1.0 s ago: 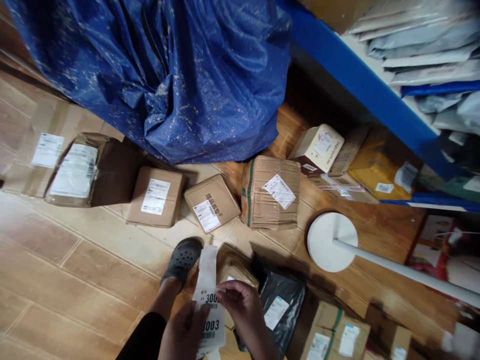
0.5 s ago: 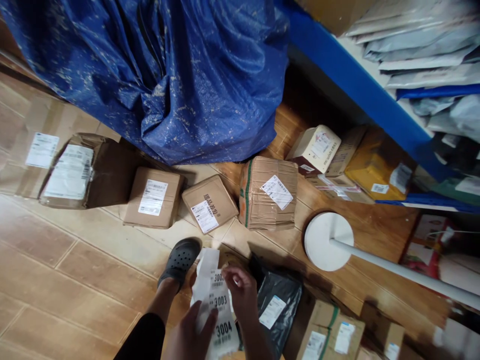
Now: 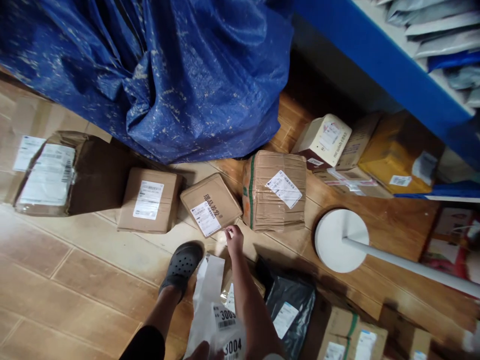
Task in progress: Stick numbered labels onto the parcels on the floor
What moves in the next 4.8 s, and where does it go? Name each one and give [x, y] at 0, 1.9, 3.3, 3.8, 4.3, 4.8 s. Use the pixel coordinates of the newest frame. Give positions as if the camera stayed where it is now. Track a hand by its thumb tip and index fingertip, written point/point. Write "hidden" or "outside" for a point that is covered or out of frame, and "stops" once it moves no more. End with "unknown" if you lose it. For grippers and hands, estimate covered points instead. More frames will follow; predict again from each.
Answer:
strip of numbered labels: [216, 320] [202, 299] [106, 309] [111, 260] [105, 261] [108, 252]
white label 3003: [225, 316] [201, 280] [122, 283] [119, 247] [147, 232] [159, 229]
white label 3004: [232, 348] [211, 308] [115, 302] [114, 259] [118, 252] [119, 246]
white label 3005: hidden hidden [98, 327] [101, 288] [104, 265] [106, 258]
left hand: [201, 260]/[205, 252] [196, 267]/[200, 268] [112, 296]/[117, 297] [111, 247]/[117, 250] [112, 257]/[114, 257] [104, 252]/[117, 251]
right hand: [224, 226]/[226, 230] [236, 228]/[220, 227] [118, 291]/[133, 278] [115, 251]/[124, 249] [149, 232]/[151, 233] [156, 227]/[162, 230]

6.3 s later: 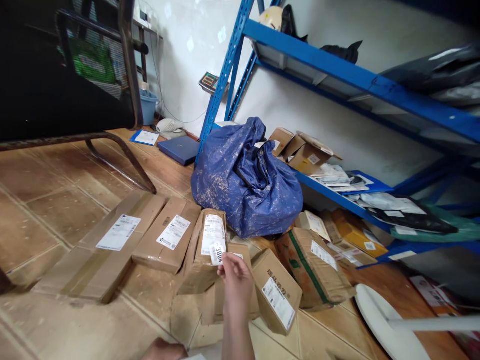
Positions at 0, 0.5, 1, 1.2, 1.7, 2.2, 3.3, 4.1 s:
strip of numbered labels: hidden hidden [175, 332] [169, 332] [156, 346] [149, 355] outside outside
white label 3005: hidden hidden [180, 315] [173, 308] [157, 301] [154, 300] hidden [158, 266]
right hand: [224, 253]/[224, 256] [216, 254]/[215, 252] [185, 311]/[187, 322] [182, 310]/[184, 318] [169, 296]/[163, 310] [160, 303]/[158, 307] [150, 330]/[148, 335] [151, 332]/[156, 323]

